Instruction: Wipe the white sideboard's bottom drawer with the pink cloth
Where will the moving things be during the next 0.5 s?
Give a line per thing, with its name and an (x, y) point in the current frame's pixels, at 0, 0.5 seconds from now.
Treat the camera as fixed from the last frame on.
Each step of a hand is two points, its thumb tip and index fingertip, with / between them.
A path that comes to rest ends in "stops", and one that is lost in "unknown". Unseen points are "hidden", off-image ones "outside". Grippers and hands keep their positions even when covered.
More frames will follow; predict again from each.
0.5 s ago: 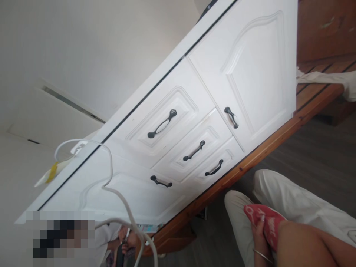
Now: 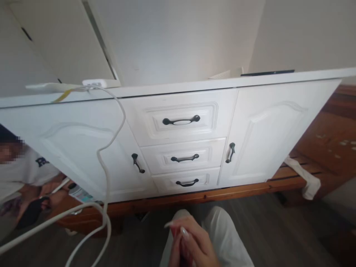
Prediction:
pink patterned cloth: (186, 254) (202, 217)
right hand: (180, 240)/(178, 221) (201, 220)/(201, 204)

